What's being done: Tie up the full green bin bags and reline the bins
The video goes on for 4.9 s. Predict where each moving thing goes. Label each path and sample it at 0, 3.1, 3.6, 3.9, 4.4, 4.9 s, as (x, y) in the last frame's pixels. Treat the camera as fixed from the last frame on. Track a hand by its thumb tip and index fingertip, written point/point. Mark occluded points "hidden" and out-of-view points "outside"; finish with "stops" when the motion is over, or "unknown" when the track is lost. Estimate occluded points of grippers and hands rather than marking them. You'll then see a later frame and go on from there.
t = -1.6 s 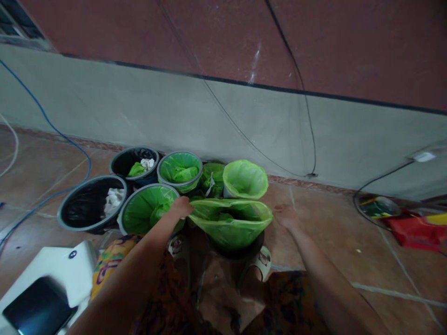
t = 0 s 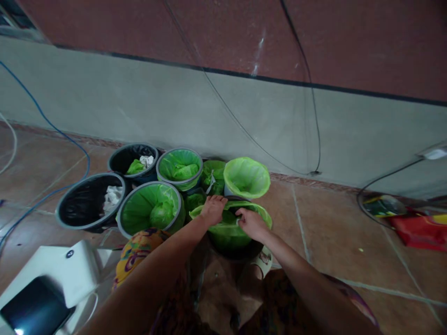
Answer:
left hand: (219, 212)/(226, 202) (249, 208)/(254, 204) (248, 204)/(246, 212) (237, 198)/(238, 204) (249, 217)/(256, 220) (256, 218)/(253, 225)

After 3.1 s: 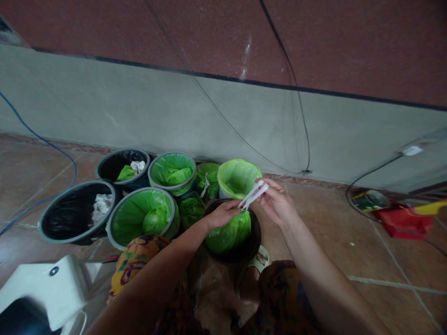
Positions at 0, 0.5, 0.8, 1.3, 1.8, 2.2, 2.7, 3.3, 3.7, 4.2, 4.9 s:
left hand: (243, 211)/(248, 207) (241, 207)/(240, 215) (230, 201)/(232, 207) (243, 220)/(250, 222) (249, 221)/(247, 228) (244, 207)/(241, 215) (235, 195)/(234, 205) (240, 207)/(237, 205) (237, 209)/(238, 210) (235, 204)/(240, 205) (235, 203)/(239, 205)

